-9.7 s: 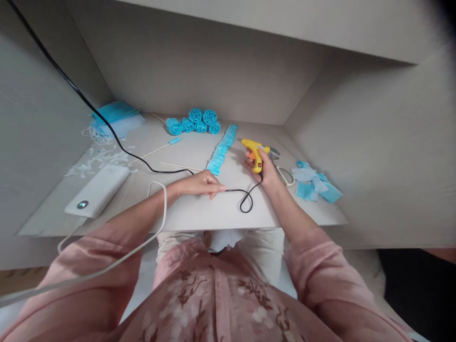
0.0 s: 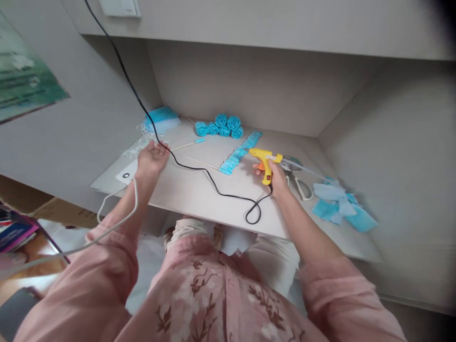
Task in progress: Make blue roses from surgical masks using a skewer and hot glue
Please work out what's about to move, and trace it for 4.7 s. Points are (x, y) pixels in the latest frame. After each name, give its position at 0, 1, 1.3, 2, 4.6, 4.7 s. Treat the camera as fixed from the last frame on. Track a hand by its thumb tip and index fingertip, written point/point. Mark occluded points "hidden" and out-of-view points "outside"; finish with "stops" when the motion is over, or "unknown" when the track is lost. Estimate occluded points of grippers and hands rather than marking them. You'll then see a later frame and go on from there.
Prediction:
yellow hot glue gun: (265, 160) (264, 159) (262, 158) (277, 178) (289, 158) (290, 156)
bare wooden skewer: (202, 163) (207, 166) (207, 168) (213, 176) stops
left hand: (154, 143)/(154, 140) (208, 169)/(207, 169) (210, 169)/(207, 173) (219, 175)/(218, 177) unknown
right hand: (267, 158)/(259, 163) (259, 157)/(258, 164) (261, 157)/(256, 167) (276, 176)/(268, 186) (293, 155)/(282, 158) (294, 154)/(283, 158)

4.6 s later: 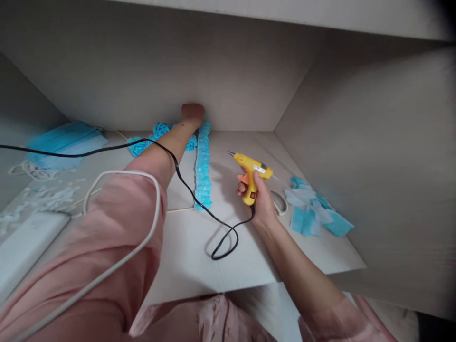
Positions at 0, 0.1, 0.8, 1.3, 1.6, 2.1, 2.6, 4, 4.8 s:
yellow hot glue gun: (251, 171) (252, 170) (238, 176) (241, 189) (245, 188) (256, 185) (272, 238) (226, 204) (230, 202)
right hand: (255, 169)/(244, 171) (256, 168)/(245, 171) (237, 169)/(229, 177) (240, 182)/(236, 188) (241, 186)/(239, 192) (255, 171)/(242, 181) (260, 239)/(260, 238) (217, 206)/(222, 219) (221, 206)/(227, 221)

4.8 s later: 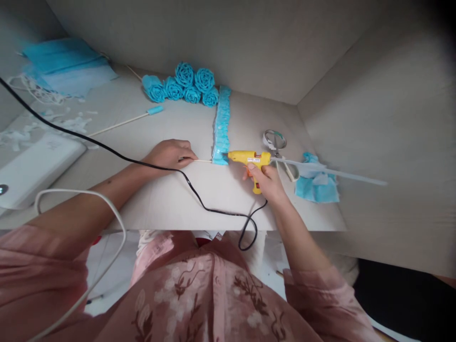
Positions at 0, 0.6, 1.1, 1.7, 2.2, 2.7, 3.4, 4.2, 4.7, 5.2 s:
yellow hot glue gun: (253, 161) (255, 162) (265, 158) (253, 154) (251, 155) (249, 155) (250, 157) (270, 148) stops
left hand: (190, 158)/(195, 162) (190, 158)/(195, 162) (189, 157)/(194, 163) (192, 160)/(197, 159) (191, 159)/(199, 159) (191, 159)/(198, 161) (189, 160)/(197, 162) (200, 157)/(188, 159) unknown
right hand: (247, 162)/(243, 180) (248, 162)/(246, 181) (258, 163)/(257, 176) (248, 153)/(243, 168) (245, 154)/(244, 169) (243, 155)/(242, 172) (244, 158)/(245, 175) (271, 145)/(256, 158) (276, 142)/(257, 157) (279, 141)/(256, 157)

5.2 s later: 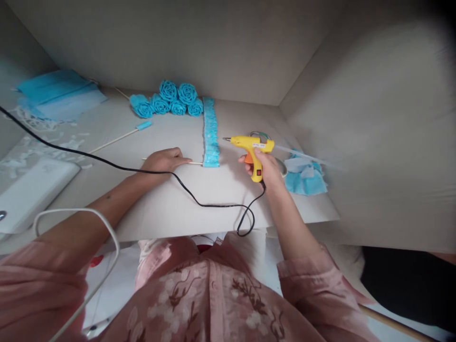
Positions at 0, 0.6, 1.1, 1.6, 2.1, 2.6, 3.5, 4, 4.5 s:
yellow hot glue gun: (254, 148) (248, 150) (242, 145) (243, 150) (240, 151) (237, 155) (238, 152) (240, 149) (240, 148)
left hand: (191, 159)/(179, 165) (182, 161)/(186, 163) (177, 162)/(181, 166) stops
right hand: (258, 141)/(243, 158) (250, 144)/(239, 159) (239, 142)/(234, 154) (241, 148)/(233, 157) (235, 151)/(232, 161) (230, 154)/(230, 169) (233, 148)/(231, 161) (243, 142)/(233, 156) (241, 140)/(233, 152)

